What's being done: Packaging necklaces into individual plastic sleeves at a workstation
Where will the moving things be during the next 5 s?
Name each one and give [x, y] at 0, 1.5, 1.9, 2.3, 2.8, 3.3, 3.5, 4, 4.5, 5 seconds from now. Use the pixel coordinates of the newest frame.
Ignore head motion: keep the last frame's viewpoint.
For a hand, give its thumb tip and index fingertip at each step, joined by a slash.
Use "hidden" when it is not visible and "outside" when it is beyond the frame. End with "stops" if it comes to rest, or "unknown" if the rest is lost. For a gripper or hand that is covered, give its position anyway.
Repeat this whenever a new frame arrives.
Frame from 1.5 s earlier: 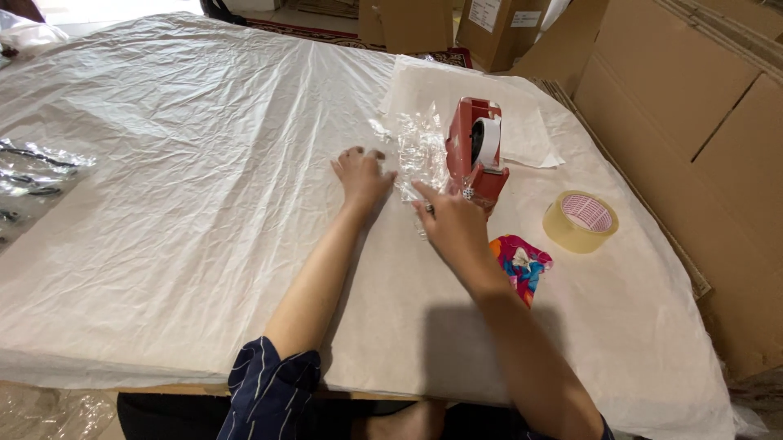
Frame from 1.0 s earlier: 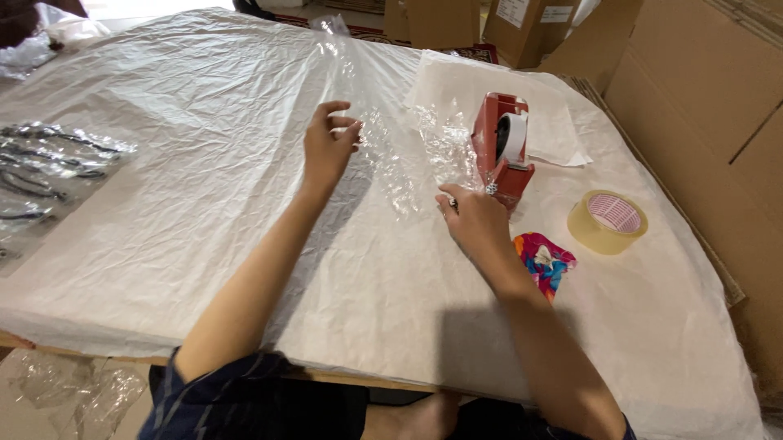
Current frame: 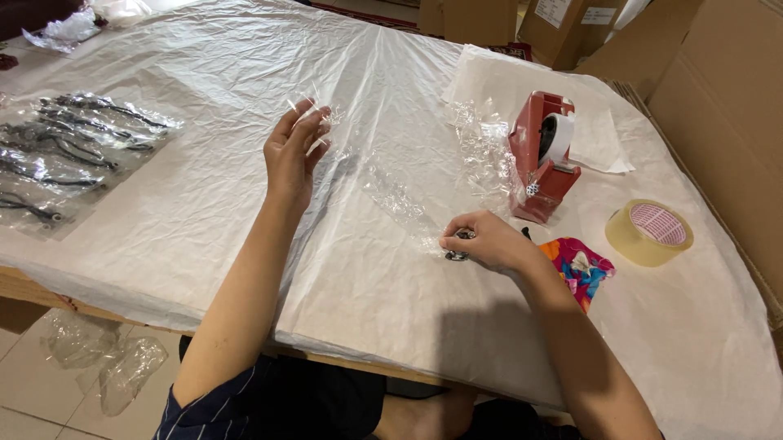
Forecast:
clear plastic sleeve: [373, 183] [381, 184] [384, 184] [332, 82] [428, 141] [432, 118] [396, 122] [353, 131] [364, 132] [366, 146]
black cord necklace with metal beads: [460, 246] [466, 241] [470, 235] [474, 212] [443, 221] [438, 228] [433, 235] [433, 235] [442, 227] [436, 233]
left hand: [318, 115]/[312, 102] [308, 115]/[288, 100] [308, 116]/[288, 111] [273, 114]/[257, 115] [405, 186]/[396, 163] [414, 193]/[410, 183] [407, 184]/[402, 174] [406, 195]/[398, 188] [405, 176]/[405, 179] [379, 160]/[380, 161]
right hand: [444, 244]/[441, 243] [451, 240]/[452, 238] [453, 234]/[454, 231] [453, 201]/[456, 183] [441, 191]/[431, 194] [428, 208]/[425, 210] [418, 221]/[417, 215] [420, 217]/[420, 221] [434, 203]/[432, 209] [428, 219]/[427, 222]

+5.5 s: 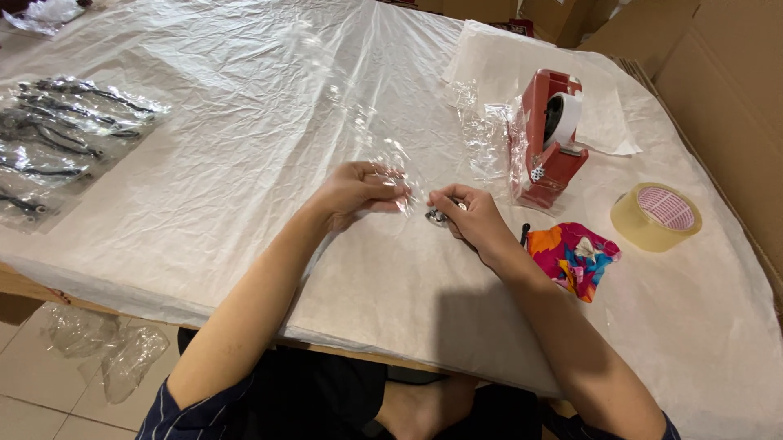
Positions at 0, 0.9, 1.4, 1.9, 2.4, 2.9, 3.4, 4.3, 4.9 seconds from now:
clear plastic sleeve: [362, 125] [338, 117] [317, 122] [382, 175] stops
black cord necklace with metal beads: [440, 215] [446, 197] [450, 198] [435, 212] [412, 197] [365, 174] [361, 146] [359, 142] [420, 138]
left hand: [404, 190]/[399, 177] [395, 162]/[390, 163] [387, 176]/[364, 177] [409, 189]/[410, 183] [386, 146]/[379, 142] [311, 108]/[307, 113] [291, 105]/[288, 107] [283, 107]/[280, 105] [361, 141]/[350, 114]
right hand: [433, 192]/[431, 199] [424, 209]/[433, 169] [447, 186]/[438, 162] [436, 197]/[425, 180] [425, 238]/[417, 204] [433, 217]/[427, 190] [449, 194]/[449, 180] [459, 181]/[460, 168] [543, 142]/[541, 139]

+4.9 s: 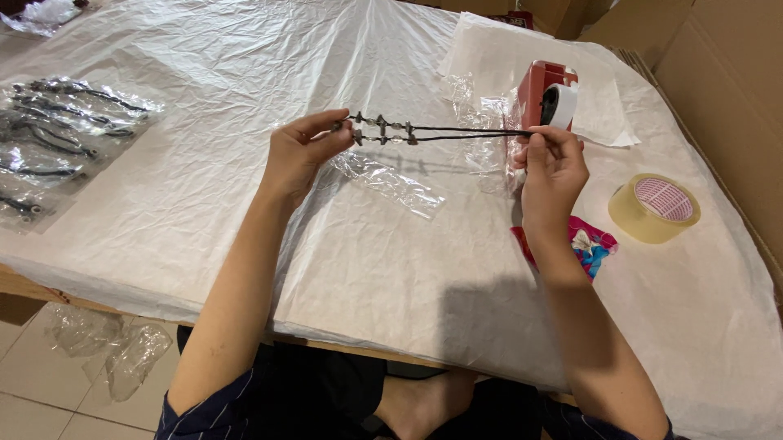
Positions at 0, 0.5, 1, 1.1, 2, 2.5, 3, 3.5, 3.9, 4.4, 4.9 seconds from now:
clear plastic sleeve: [363, 170] [363, 170] [363, 170] [363, 170] [363, 170] [346, 151] [323, 146] [324, 144] [333, 148] [328, 145] [326, 145]
black cord necklace with metal beads: [414, 132] [416, 132] [392, 158] [382, 171] [437, 192] [484, 173] [454, 187] [452, 191] [457, 188] [459, 189] [452, 193]
left hand: [354, 136]/[343, 109] [355, 132]/[345, 113] [340, 117]/[338, 114] [354, 127]/[352, 122] [417, 190]/[416, 168] [402, 211]/[404, 188] [389, 170]/[385, 168] [389, 170]/[381, 167] [400, 180]/[392, 178] [397, 175]/[388, 170] [401, 181]/[394, 173]
right hand: [537, 134]/[536, 131] [538, 134]/[537, 132] [479, 163]/[481, 163] [474, 163]/[478, 150] [414, 190]/[413, 172] [467, 159]/[463, 157] [433, 179]/[432, 174] [427, 186]/[427, 182] [432, 182]/[432, 180] [432, 185]/[434, 181] [427, 187]/[424, 180]

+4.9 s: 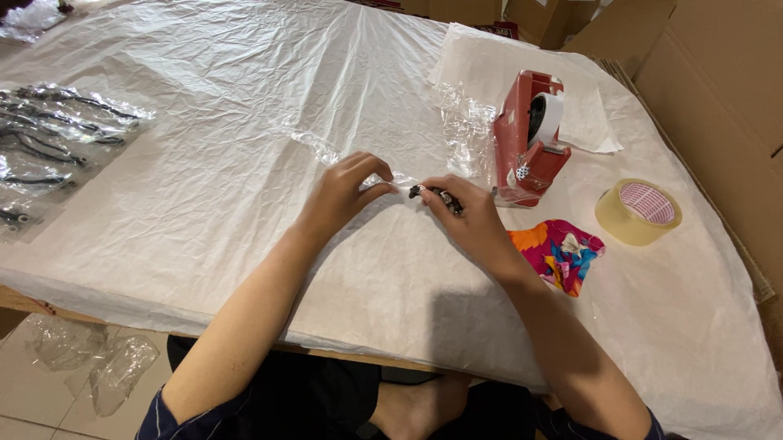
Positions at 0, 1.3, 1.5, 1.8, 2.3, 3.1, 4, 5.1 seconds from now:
clear plastic sleeve: [330, 154] [321, 166] [313, 169] [317, 174] [311, 163] [322, 159] [324, 173] [318, 170]
black cord necklace with metal beads: [447, 199] [440, 204] [439, 198] [442, 198] [428, 195] [430, 197] [432, 197] [421, 194]
left hand: [396, 187]/[389, 180] [403, 191]/[399, 188] [401, 190]/[398, 186] [411, 200]/[408, 189] [402, 188]/[402, 184] [405, 192]/[405, 185] [409, 202]/[410, 188] [397, 187]/[400, 179]
right hand: [422, 193]/[419, 187] [409, 204]/[418, 186] [418, 198]/[421, 185] [416, 199]/[425, 188] [415, 205]/[426, 179] [419, 198]/[419, 189] [421, 194]/[420, 190] [412, 211]/[420, 179]

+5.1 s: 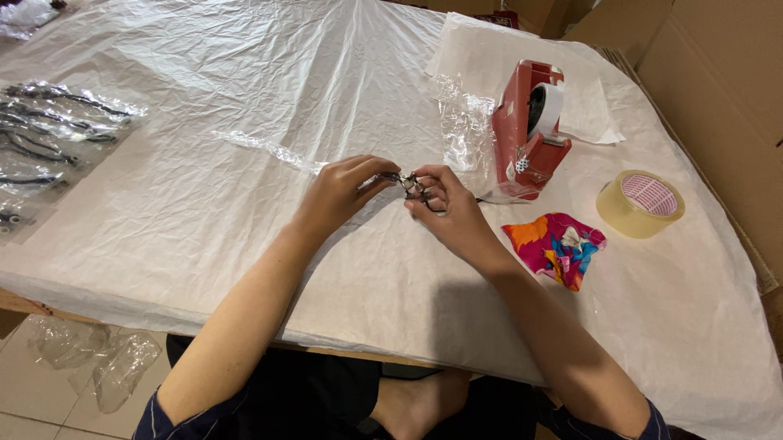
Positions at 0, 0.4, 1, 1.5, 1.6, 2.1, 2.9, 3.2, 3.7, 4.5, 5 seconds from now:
clear plastic sleeve: [306, 165] [305, 167] [310, 174] [312, 172] [308, 170] [309, 178] [315, 178] [314, 179] [318, 168] stops
left hand: [393, 181]/[397, 173] [397, 185]/[400, 176] [406, 198]/[408, 177] [408, 195]/[410, 182] [404, 188]/[407, 176] [400, 195]/[402, 181] [394, 200]/[404, 158] [396, 195]/[403, 173] [393, 196]/[400, 174] [398, 190]/[403, 174] [405, 197]/[409, 178]
right hand: [409, 206]/[417, 173] [408, 200]/[413, 176] [417, 188]/[416, 178] [410, 195]/[413, 185] [409, 197]/[414, 176] [411, 195]/[410, 184] [421, 190]/[426, 178] [419, 192]/[424, 181] [422, 192]/[425, 182] [410, 205]/[414, 177] [416, 188]/[417, 185]

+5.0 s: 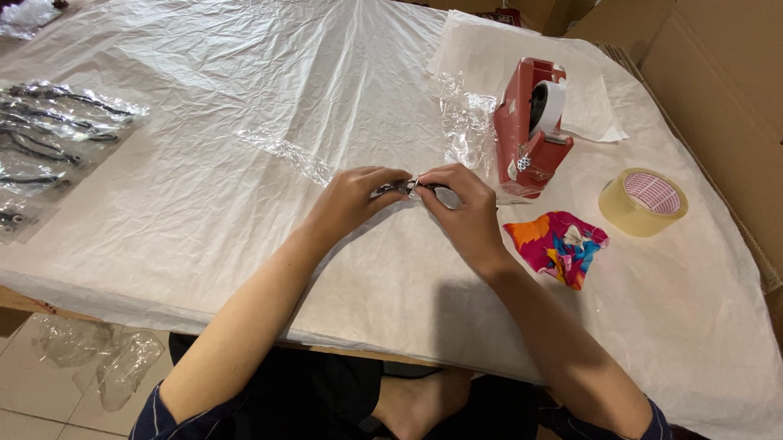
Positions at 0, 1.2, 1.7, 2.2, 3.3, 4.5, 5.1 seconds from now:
clear plastic sleeve: [316, 167] [303, 177] [303, 174] [307, 176] [396, 139] [358, 156] [439, 134]
black cord necklace with metal beads: [409, 187] [404, 187] [406, 182] [401, 188] [400, 109] [361, 99] [457, 60]
left hand: [406, 196]/[410, 176] [407, 193]/[409, 176] [405, 189]/[405, 172] [407, 194]/[409, 173] [403, 69]/[414, 32] [390, 30]/outside [373, 61]/[364, 30]
right hand: [418, 187]/[419, 183] [405, 203]/[408, 184] [420, 183]/[418, 173] [408, 191]/[407, 181] outside [424, 48]/outside outside

